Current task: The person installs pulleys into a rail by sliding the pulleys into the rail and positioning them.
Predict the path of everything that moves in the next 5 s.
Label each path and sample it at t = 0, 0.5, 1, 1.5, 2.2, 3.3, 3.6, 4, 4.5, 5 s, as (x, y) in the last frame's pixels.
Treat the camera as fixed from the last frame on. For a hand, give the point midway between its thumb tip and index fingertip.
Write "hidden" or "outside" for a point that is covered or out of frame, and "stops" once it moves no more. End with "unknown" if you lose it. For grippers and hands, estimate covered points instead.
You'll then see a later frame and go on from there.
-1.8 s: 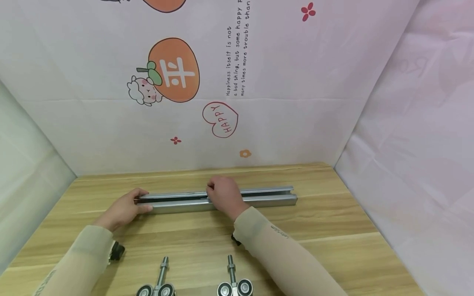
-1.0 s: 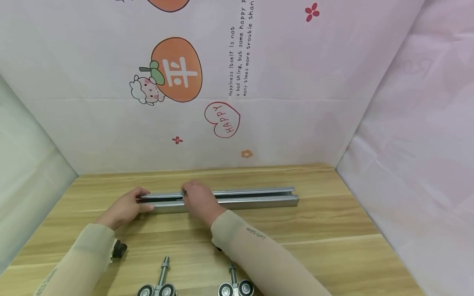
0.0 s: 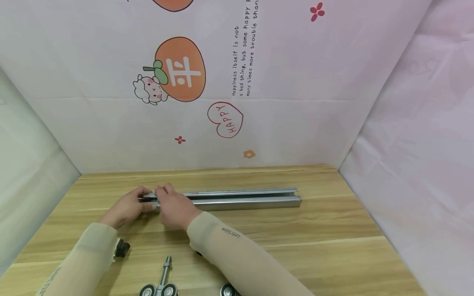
right hand: (164, 198) (158, 198) (159, 197) (163, 200) (202, 223) (235, 234) (237, 246) (236, 253) (238, 259) (237, 260)

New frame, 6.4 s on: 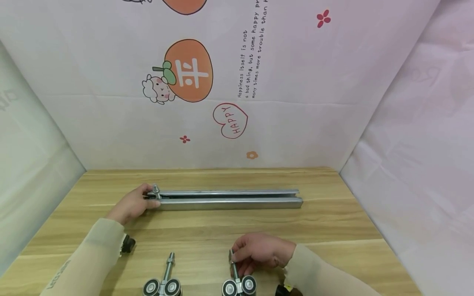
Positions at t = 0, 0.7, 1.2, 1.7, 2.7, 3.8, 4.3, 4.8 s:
metal four-wheel pulley with bolt: (238, 281) (239, 268) (243, 259) (245, 251) (241, 254) (256, 247) (269, 238) (284, 232)
right hand: (236, 261) (239, 244) (245, 236) (246, 230) (246, 250) (259, 233) (273, 225) (287, 218)

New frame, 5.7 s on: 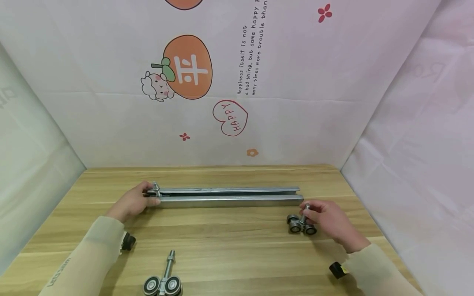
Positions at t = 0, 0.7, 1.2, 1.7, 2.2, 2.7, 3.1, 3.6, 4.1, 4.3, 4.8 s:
metal four-wheel pulley with bolt: (302, 223) (311, 212) (316, 206) (316, 199) (313, 197) (310, 196) (310, 196) (307, 195) (302, 193) (300, 192) (295, 191)
right hand: (306, 210) (317, 201) (323, 192) (324, 186) (322, 185) (319, 185) (319, 184) (312, 185) (306, 184) (304, 184) (299, 184)

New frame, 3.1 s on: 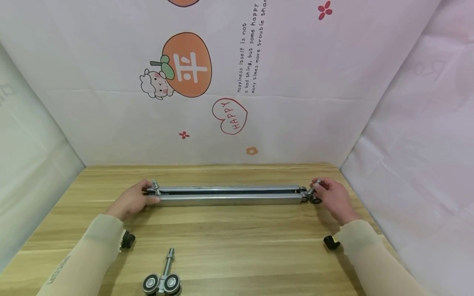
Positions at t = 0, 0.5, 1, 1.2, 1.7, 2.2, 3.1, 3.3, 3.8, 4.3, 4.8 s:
metal four-wheel pulley with bolt: (310, 194) (306, 193) (301, 191) (299, 191) (294, 190) (276, 189) (243, 189) (237, 189) (227, 188) (220, 188) (218, 188)
right hand: (318, 182) (311, 183) (305, 183) (304, 183) (298, 183) (279, 183) (245, 184) (239, 184) (229, 185) (222, 185) (220, 185)

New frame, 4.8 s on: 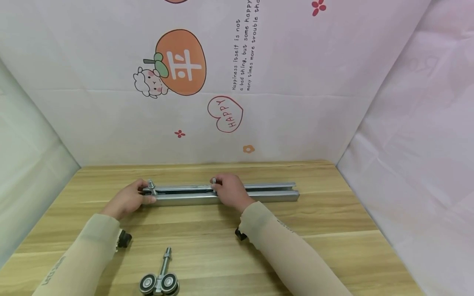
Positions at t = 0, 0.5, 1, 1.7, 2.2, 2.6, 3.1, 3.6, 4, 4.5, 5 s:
right hand: (216, 184) (216, 184) (219, 174) (185, 212) (177, 234) (175, 242) (174, 243) (169, 244) (169, 246) (169, 255) (165, 258)

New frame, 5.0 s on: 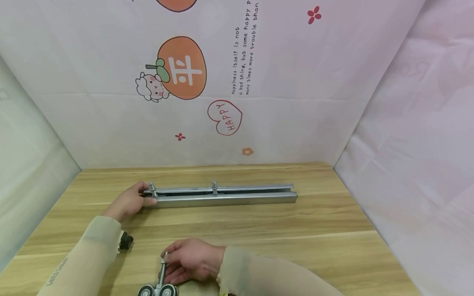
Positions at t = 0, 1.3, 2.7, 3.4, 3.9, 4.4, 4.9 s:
metal four-wheel pulley with bolt: (159, 287) (189, 248) (199, 243) (228, 230) (238, 226) (250, 221) (264, 216)
right hand: (167, 258) (191, 227) (203, 233) (233, 220) (243, 216) (256, 212) (271, 205)

